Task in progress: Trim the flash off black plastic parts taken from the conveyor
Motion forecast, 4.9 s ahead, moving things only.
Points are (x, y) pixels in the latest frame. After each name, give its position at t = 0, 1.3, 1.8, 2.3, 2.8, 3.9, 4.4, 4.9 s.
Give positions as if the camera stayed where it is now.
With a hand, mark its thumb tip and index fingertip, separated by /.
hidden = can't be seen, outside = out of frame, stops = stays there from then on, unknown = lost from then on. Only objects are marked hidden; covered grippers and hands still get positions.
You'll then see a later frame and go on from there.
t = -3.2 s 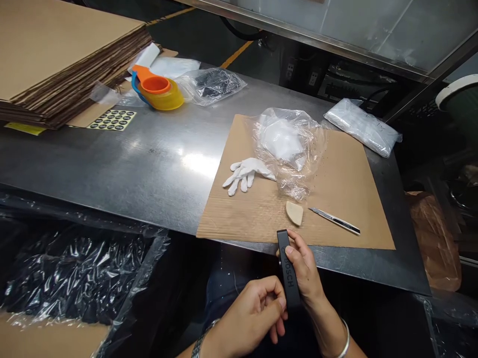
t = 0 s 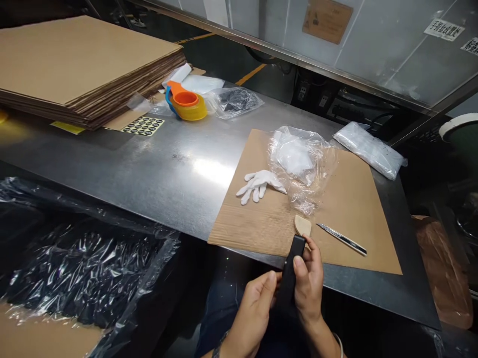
black rectangular plastic housing: (292, 271) (287, 273) (286, 274) (287, 274) (288, 271) (280, 245) (282, 215) (282, 215)
left hand: (279, 272)/(292, 286) (280, 291)/(288, 278) (277, 290)/(281, 281) (278, 289)/(284, 281) (287, 308)/(294, 276) (269, 285)/(273, 262) unknown
right hand: (296, 255)/(303, 236) (295, 258)/(300, 237) (292, 259)/(299, 237) (296, 255)/(298, 237) (298, 250)/(297, 236) (276, 228)/(284, 209) (303, 174)/(304, 168) (313, 166)/(314, 172)

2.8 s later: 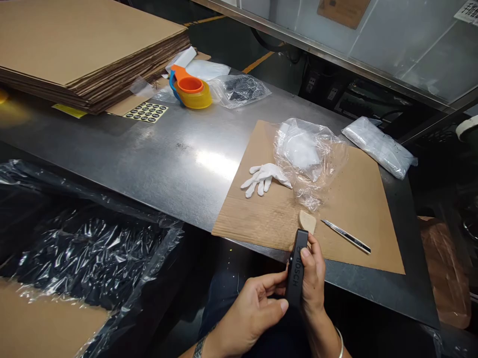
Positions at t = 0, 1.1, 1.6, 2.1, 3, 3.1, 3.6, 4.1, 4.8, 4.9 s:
black rectangular plastic housing: (297, 267) (287, 241) (290, 210) (290, 210) (290, 210) (290, 210) (290, 210) (290, 210) (289, 227) (293, 237)
small clear plastic bag: hidden hidden hidden (314, 164) (330, 158) (328, 157) (322, 167) (291, 197) (256, 214) (260, 215)
left hand: (294, 304)/(301, 272) (275, 280)/(278, 257) unknown
right hand: (305, 246)/(303, 231) (282, 222)/(290, 204) (310, 169)/(311, 163) (323, 161)/(323, 168) (347, 145)/(342, 151) (343, 148)/(340, 156) (338, 165)/(334, 175) (301, 187)/(309, 200) (298, 237)/(296, 242) (299, 246)/(293, 246)

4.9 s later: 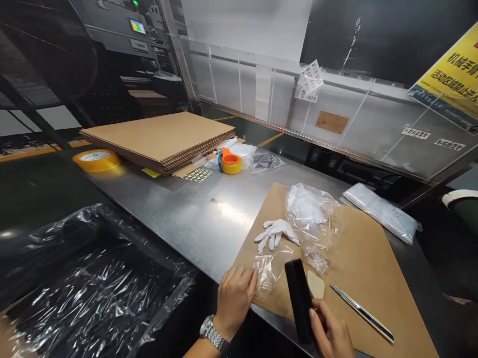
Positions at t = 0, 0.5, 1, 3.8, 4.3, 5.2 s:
black rectangular plastic housing: (300, 300) (280, 319) (261, 302) hidden hidden hidden
black rectangular plastic housing: hidden hidden hidden outside (361, 278) outside
beige wedge-shaped sponge: (316, 285) (316, 285) (316, 285) (316, 285) (316, 285) (309, 346)
small clear plastic bag: (270, 270) (272, 271) (255, 290) hidden hidden hidden
left hand: (256, 273)/(257, 281) (261, 292)/(266, 287) (271, 323)/(279, 323) unknown
right hand: (307, 313)/(301, 314) (293, 325)/(288, 336) (279, 312)/(283, 280) outside (379, 307)/(374, 273) outside/(297, 330)

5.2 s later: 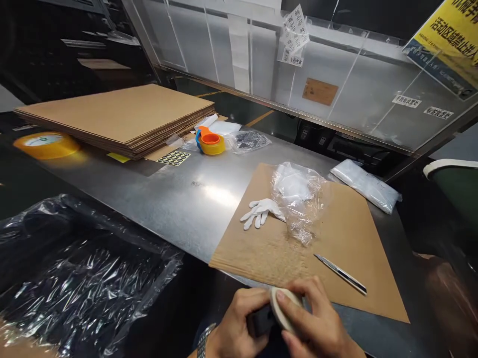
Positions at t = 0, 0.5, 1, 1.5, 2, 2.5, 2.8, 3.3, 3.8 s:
black rectangular plastic housing: (263, 319) (260, 324) (251, 305) (252, 332) (254, 339) (254, 324) (254, 304) (247, 302) (245, 295)
beige wedge-shaped sponge: (284, 308) (272, 318) (271, 320) (265, 299) (274, 305) (266, 304) (252, 337) (243, 350) (275, 310)
left hand: (278, 330)/(282, 324) (277, 339)/(273, 341) (254, 280)/(264, 254) (256, 273)/(276, 320) (260, 277)/(281, 341) (261, 269)/(278, 274) (258, 266)/(273, 270) (243, 264)/(257, 263) (239, 258)/(251, 262)
right hand: (283, 330)/(270, 297) (275, 347)/(268, 303) (278, 343)/(271, 305) (277, 316)/(260, 290) (292, 321)/(271, 301) (272, 325)/(257, 298) outside/(241, 338) (258, 357)/(244, 334) (282, 323)/(274, 309)

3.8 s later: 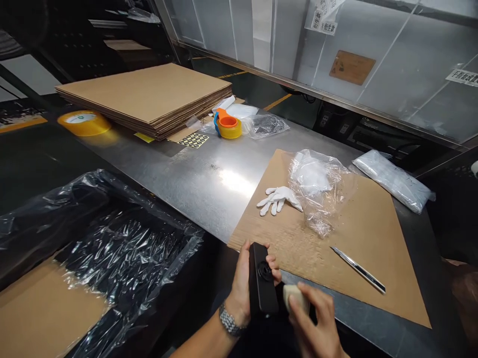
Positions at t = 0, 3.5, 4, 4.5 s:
black rectangular plastic housing: (263, 279) (253, 266) (246, 268) (249, 267)
beige wedge-shaped sponge: (294, 298) (324, 248) stops
left hand: (257, 243)/(269, 249) (230, 246)/(241, 224) (218, 255)/(228, 226) (224, 254)/(231, 229)

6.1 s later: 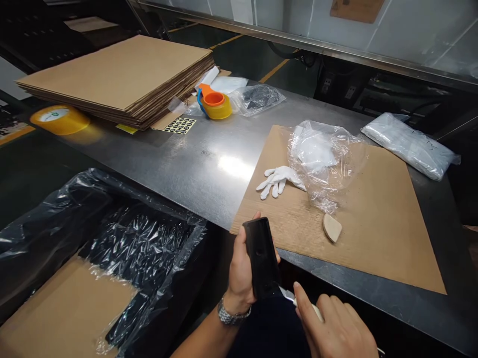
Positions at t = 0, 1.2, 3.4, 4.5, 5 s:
black rectangular plastic housing: (262, 259) hidden (291, 285) (309, 225) (311, 223)
slim metal utility knife: (308, 306) (301, 329) (372, 250) stops
small clear plastic bag: hidden hidden hidden (322, 174) (333, 177)
right hand: (303, 307)/(298, 287) (294, 310)/(291, 343) (295, 299)/(295, 255) (325, 165)/(326, 163) (345, 173)/(343, 170)

